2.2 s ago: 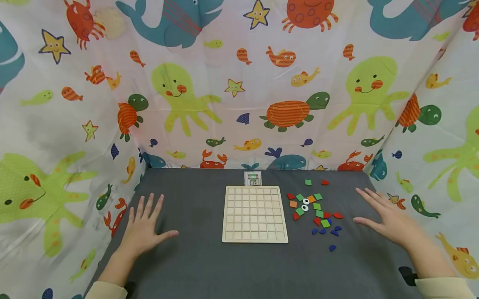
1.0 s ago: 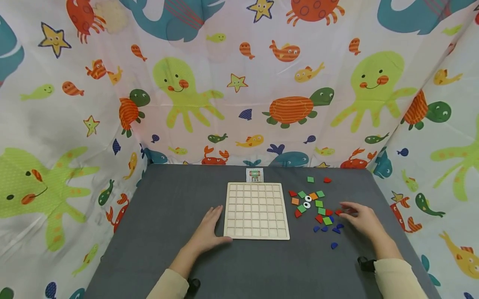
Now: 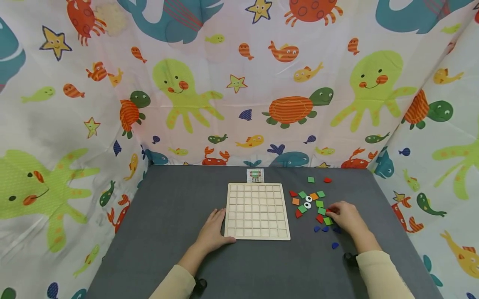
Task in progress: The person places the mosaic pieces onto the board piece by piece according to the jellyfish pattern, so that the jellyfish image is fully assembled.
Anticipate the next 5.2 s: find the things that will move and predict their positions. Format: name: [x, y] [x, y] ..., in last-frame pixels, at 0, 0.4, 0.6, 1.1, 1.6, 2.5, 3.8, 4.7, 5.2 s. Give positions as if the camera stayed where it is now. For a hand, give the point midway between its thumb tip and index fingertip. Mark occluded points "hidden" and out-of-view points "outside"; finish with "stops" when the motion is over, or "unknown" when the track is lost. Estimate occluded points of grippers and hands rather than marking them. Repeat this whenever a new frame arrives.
red mosaic piece: [329, 212] [330, 211] [330, 212] [331, 211] [331, 211] [330, 204] [312, 194] [294, 190] [282, 190]
right hand: [327, 211] [328, 211] [329, 212] [331, 211] [330, 212] [328, 204] [310, 194] [293, 191] [282, 190]

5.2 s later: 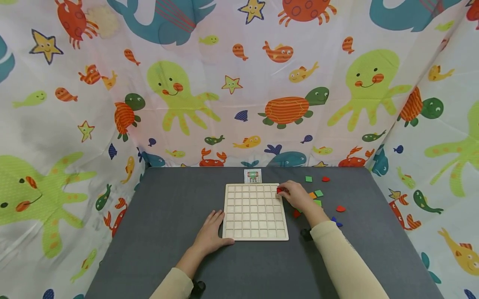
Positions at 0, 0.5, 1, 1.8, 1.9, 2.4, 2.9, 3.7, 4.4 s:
red mosaic piece: [279, 190] [271, 191] [269, 192] stops
right hand: [279, 190] [270, 192] [268, 193] [266, 192] [268, 192] [285, 193] [305, 196] [322, 201] [319, 202]

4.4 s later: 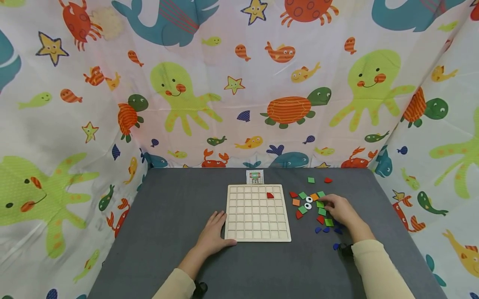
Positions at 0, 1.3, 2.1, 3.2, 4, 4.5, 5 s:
light green square tile: [320, 204] [317, 197] [304, 192] [282, 190] [265, 192] [263, 194] [262, 195]
right hand: [322, 203] [317, 197] [304, 192] [282, 190] [265, 192] [262, 194] [262, 195]

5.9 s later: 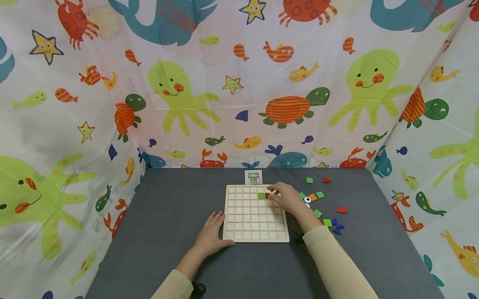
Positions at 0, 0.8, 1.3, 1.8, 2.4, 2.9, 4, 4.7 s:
light green square tile: [328, 223] [328, 223] [328, 223] [328, 223] [327, 218] [319, 210] [295, 198] [278, 193]
right hand: [269, 192] [302, 203] [319, 213] [326, 220] [326, 217] [318, 208] [294, 197] [278, 192]

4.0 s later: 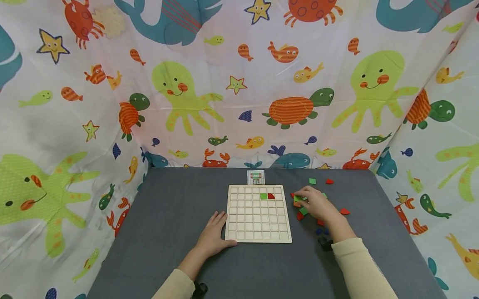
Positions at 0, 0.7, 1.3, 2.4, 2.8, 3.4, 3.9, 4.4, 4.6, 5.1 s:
light green square tile: [298, 199] [280, 193] [267, 192] [257, 194] stops
right hand: [297, 198] [281, 192] [268, 191] [256, 195] [256, 196] [257, 194] [268, 193] [288, 198] [298, 200] [319, 207]

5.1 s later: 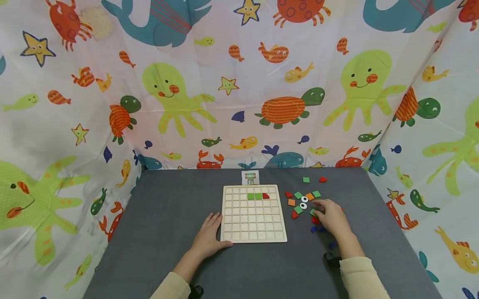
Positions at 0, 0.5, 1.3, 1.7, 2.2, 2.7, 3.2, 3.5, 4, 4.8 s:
darker green square tile: [314, 213] [314, 213] [313, 211] [311, 206] [304, 197] [289, 191] [275, 191] [265, 189] [248, 191] [244, 195]
right hand: [313, 206] [316, 211] [313, 211] [310, 204] [304, 196] [289, 191] [275, 190] [265, 190] [249, 192] [243, 196]

